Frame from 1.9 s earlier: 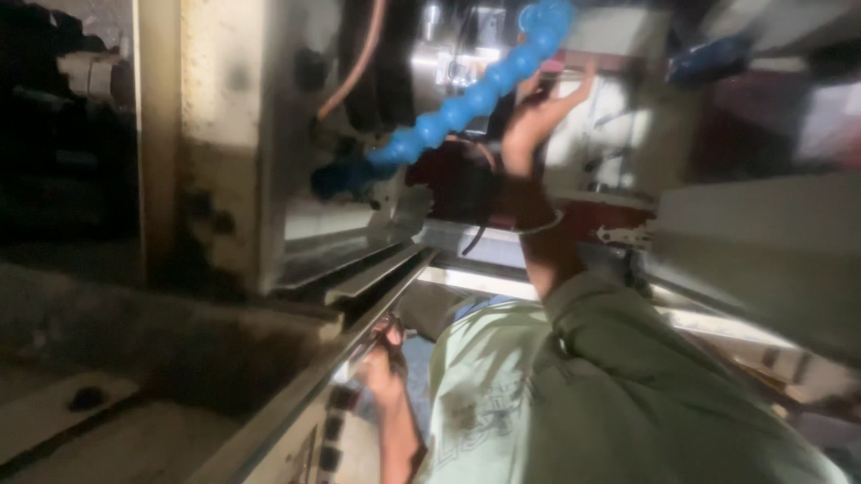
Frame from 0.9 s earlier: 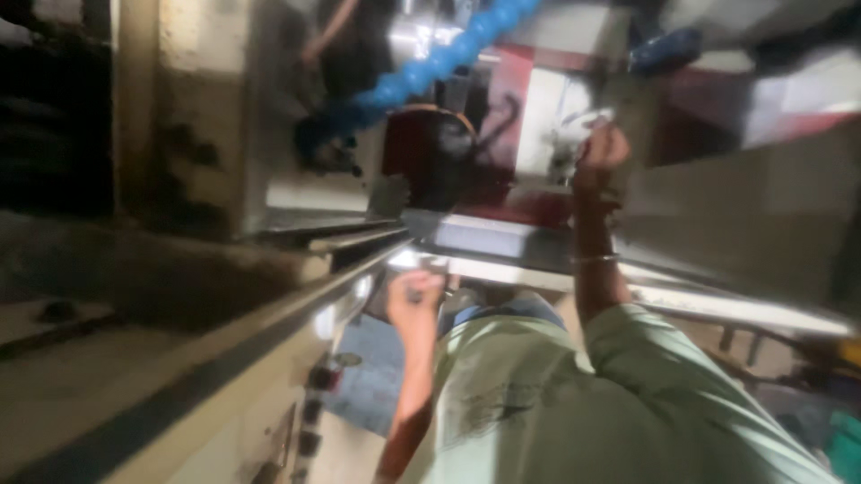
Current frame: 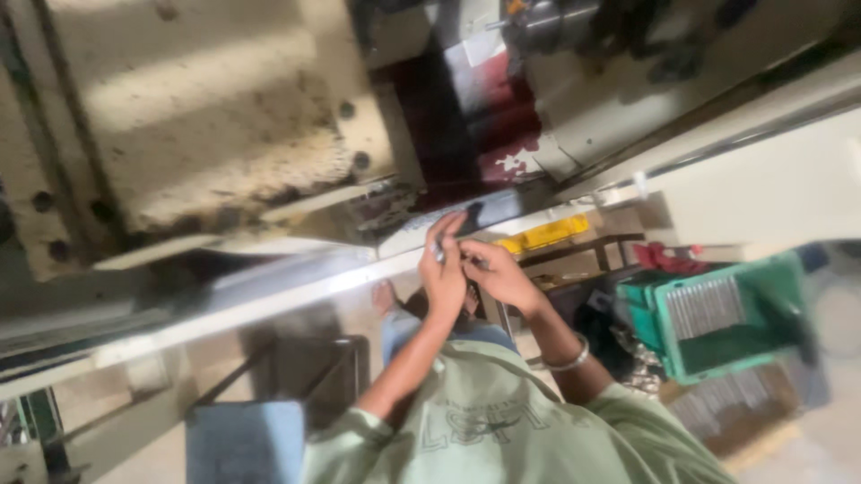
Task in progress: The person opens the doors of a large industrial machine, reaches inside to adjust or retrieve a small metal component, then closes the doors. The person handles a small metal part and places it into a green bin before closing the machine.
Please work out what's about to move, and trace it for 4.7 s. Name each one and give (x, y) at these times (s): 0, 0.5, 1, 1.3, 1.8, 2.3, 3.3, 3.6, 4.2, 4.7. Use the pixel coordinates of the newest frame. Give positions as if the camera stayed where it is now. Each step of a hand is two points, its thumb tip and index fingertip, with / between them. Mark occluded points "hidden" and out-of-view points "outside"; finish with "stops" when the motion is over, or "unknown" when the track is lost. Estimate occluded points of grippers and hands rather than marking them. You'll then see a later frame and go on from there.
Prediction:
left sliding machine door: (152, 369) (152, 369) (152, 369) (152, 369) (152, 369) (152, 369) (152, 369) (152, 369) (152, 369) (134, 355)
machined steel rod: (440, 253) hidden hidden hidden hidden hidden hidden hidden (485, 202) (239, 300)
machined steel rod: (495, 24) (495, 24) (518, 65) hidden hidden hidden hidden hidden (484, 204) hidden
plain steel rod blank: (468, 259) (538, 252) (551, 255) (546, 198) (548, 104) (575, 116) (598, 141) hidden hidden hidden
left hand: (448, 239)/(452, 222) (447, 64)/(446, 59) (499, 75)/(497, 71) (460, 164)/(457, 155) (488, 270)/(479, 265) (493, 266)/(488, 255) (484, 272)/(477, 262) (499, 241)/(491, 240) (473, 204)/(475, 194) (237, 318)/(200, 309)
right hand: (461, 264)/(453, 250) (537, 254)/(537, 247) (552, 261)/(549, 257) (545, 191)/(554, 194) (544, 109)/(518, 92) (579, 121)/(555, 107) (570, 150)/(586, 125) (547, 154)/(555, 149) (493, 210)/(491, 182) (665, 231)/(678, 224)

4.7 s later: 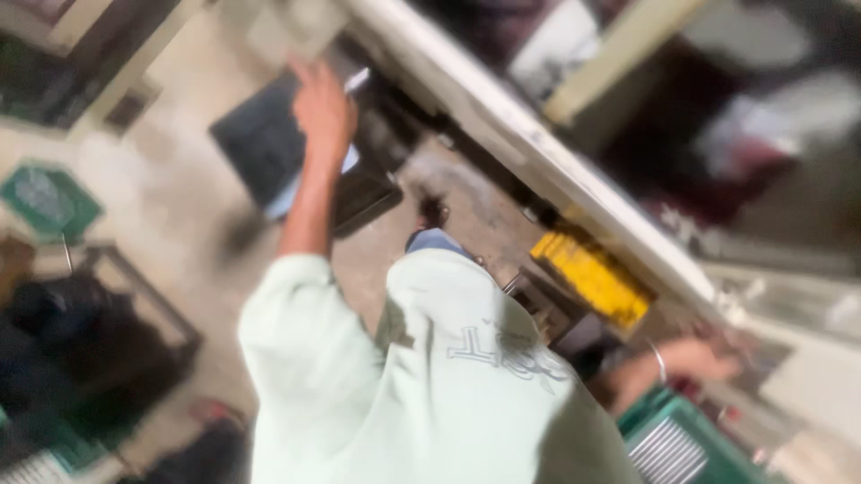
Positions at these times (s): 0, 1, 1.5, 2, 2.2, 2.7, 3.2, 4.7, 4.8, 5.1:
left sliding machine door: outside outside outside outside outside (495, 69) stops
right sliding machine door: (800, 309) (782, 306) (815, 299) (809, 235) (762, 177) (654, 30) stops
machined steel rod: (354, 82) (267, 19) outside outside outside (500, 58) (532, 210) (457, 368) stops
machined steel rod: hidden hidden hidden (667, 196) (637, 139) (606, 125) (571, 241) (456, 361) stops
small metal snap gauge: hidden hidden hidden hidden hidden hidden hidden (590, 262) (596, 269) (591, 285)
left hand: (340, 97)/(318, 60) (275, 1)/outside outside outside outside/(572, 13) (510, 33)/(542, 44) (543, 211)/(540, 216) (587, 263)/(583, 255) (595, 277)/(599, 256) (587, 290)/(623, 259)
right hand: (750, 333)/(763, 336) (785, 296)/(783, 295) (776, 299)/(791, 298) (664, 179)/(652, 165) (624, 126)/(616, 113) (593, 117)/(609, 96) (551, 233)/(554, 227) (462, 356)/(447, 353) stops

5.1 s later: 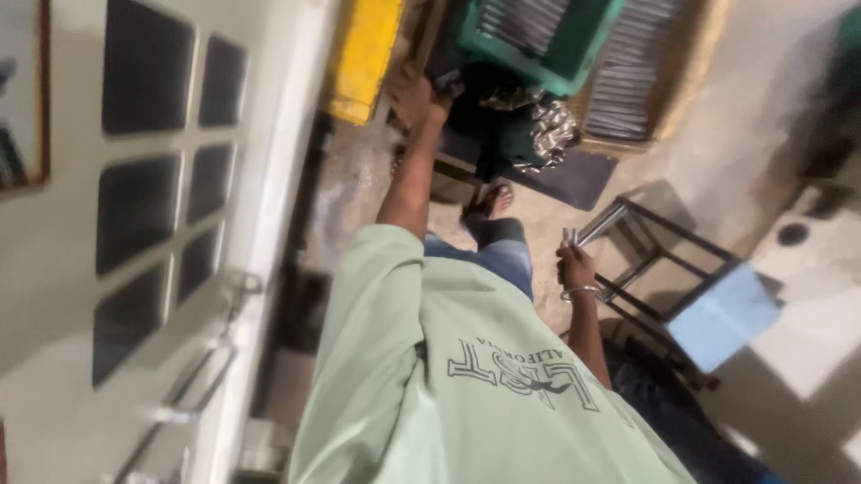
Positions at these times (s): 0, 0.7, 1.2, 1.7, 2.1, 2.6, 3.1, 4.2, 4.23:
machined steel rod: (573, 241) (525, 211) (529, 254) (530, 255) (523, 247) (524, 245) (520, 256) (507, 247) (508, 247)
machined steel rod: (565, 241) (510, 215) (505, 257) (508, 256) (502, 254) (502, 252) hidden hidden hidden
small metal snap gauge: (447, 87) (474, 209) (503, 240) (505, 238) (499, 241) (499, 239) (497, 236) (490, 239) (491, 239)
left hand: (456, 90)/(402, 54) (486, 172)/(485, 186) (519, 216)/(526, 192) (521, 217)/(526, 193) (518, 220)/(524, 199) (519, 216)/(525, 199) (512, 208)/(514, 187) (508, 215)/(512, 205) (507, 216)/(512, 205)
right hand: (561, 240)/(555, 252) (520, 217)/(521, 234) (518, 261)/(517, 261) (518, 263)/(519, 260) (511, 257)/(518, 254) (512, 255)/(517, 252) (506, 264)/(520, 260) (498, 257)/(510, 255) (498, 257)/(510, 254)

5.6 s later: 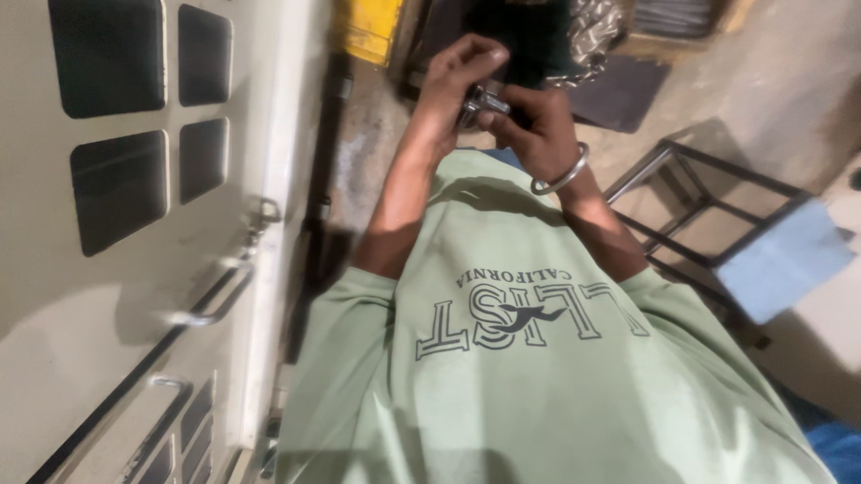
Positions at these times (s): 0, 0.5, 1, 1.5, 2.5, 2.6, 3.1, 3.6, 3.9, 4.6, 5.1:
machined steel rod: (492, 104) (499, 116) (487, 102) (501, 102) (527, 146) (529, 113) (474, 72) (447, 86) (446, 82) (430, 55) (432, 70)
machined steel rod: (474, 118) (476, 117) (466, 109) (476, 110) (499, 148) (491, 139) (438, 78) (409, 94) (406, 88) (411, 77) (404, 103)
small metal snap gauge: (474, 101) (483, 98) (469, 95) (442, 41) (420, 32) (421, 53) (385, 134) (366, 150) (364, 147) (392, 93) (400, 99)
left hand: (498, 53)/(501, 54) (482, 63)/(481, 50) (482, 53)/(485, 46) (470, 31)/(468, 22) (453, 11)/(441, 7) (453, 26)/(444, 22) (429, 85)/(410, 69) (401, 101)/(379, 87) (395, 99)/(376, 88) (382, 34)/(393, 29) (399, 34)/(405, 35)
right hand: (485, 116)/(485, 115) (490, 125)/(491, 122) (476, 110)/(486, 113) (482, 108)/(492, 113) (506, 134)/(505, 135) (509, 115)/(510, 121) (460, 83)/(464, 92) (426, 98)/(438, 98) (426, 97)/(438, 100) (425, 80)/(416, 77) (417, 98)/(417, 96)

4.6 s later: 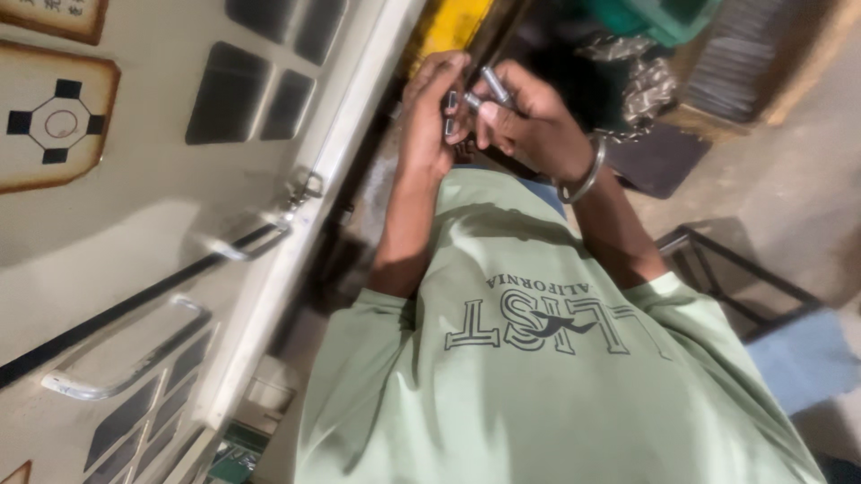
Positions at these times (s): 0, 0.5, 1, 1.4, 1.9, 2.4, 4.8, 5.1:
machined steel rod: (495, 86) (493, 99) (496, 103) (494, 93) (503, 97) (538, 87) hidden hidden
machined steel rod: (474, 102) (462, 123) (464, 124) (463, 119) (470, 121) (499, 108) hidden hidden
small metal snap gauge: (451, 114) (458, 120) (462, 117) (462, 108) (467, 118) (405, 94) (473, 95) (482, 76)
left hand: (453, 62)/(463, 60) (470, 64)/(473, 66) (474, 49)/(470, 42) (481, 50)/(485, 47) (485, 58)/(480, 49) (442, 64)/(430, 50) (470, 90)/(473, 80) (476, 83)/(476, 63)
right hand: (486, 107)/(478, 103) (476, 121)/(476, 119) (478, 125)/(482, 119) (475, 114)/(481, 112) (477, 113)/(486, 115) (511, 102)/(510, 101) unknown

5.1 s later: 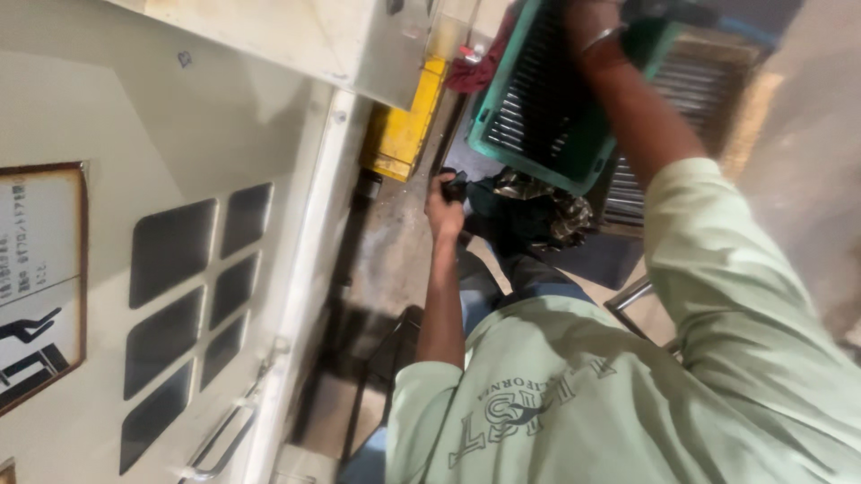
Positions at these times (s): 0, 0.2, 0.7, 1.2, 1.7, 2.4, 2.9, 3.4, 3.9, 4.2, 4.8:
machined steel rod: hidden hidden (536, 8) (541, 1) outside hidden hidden hidden hidden hidden hidden
machined steel rod: hidden hidden (532, 18) (537, 12) (559, 2) hidden hidden hidden hidden hidden hidden
small metal snap gauge: (455, 190) (445, 195) (440, 183) (436, 194) hidden hidden hidden hidden hidden hidden hidden
dark green and patterned rag: (531, 212) (531, 212) (531, 212) (531, 212) (521, 190) (520, 253) (380, 396) (395, 396) (416, 400) (417, 403) (410, 412)
left hand: (451, 197)/(447, 180) (446, 192)/(441, 182) (448, 179)/(433, 168) (442, 192)/(430, 183) (427, 219)/(424, 216) (423, 315)/(429, 310) (417, 422)/(424, 403) (420, 381)/(385, 370) (428, 389)/(393, 368) (417, 404)/(389, 362) (425, 376)/(395, 337)
right hand: (562, 14)/(566, 10) (546, 26)/(547, 28) (518, 23)/(512, 7) (528, 40)/(526, 18) (511, 236)/(497, 189) (552, 251)/(543, 236) (421, 389)/(400, 372) (429, 374)/(400, 349) (394, 350)/(378, 334) (402, 349)/(387, 329) (415, 417)/(389, 382)

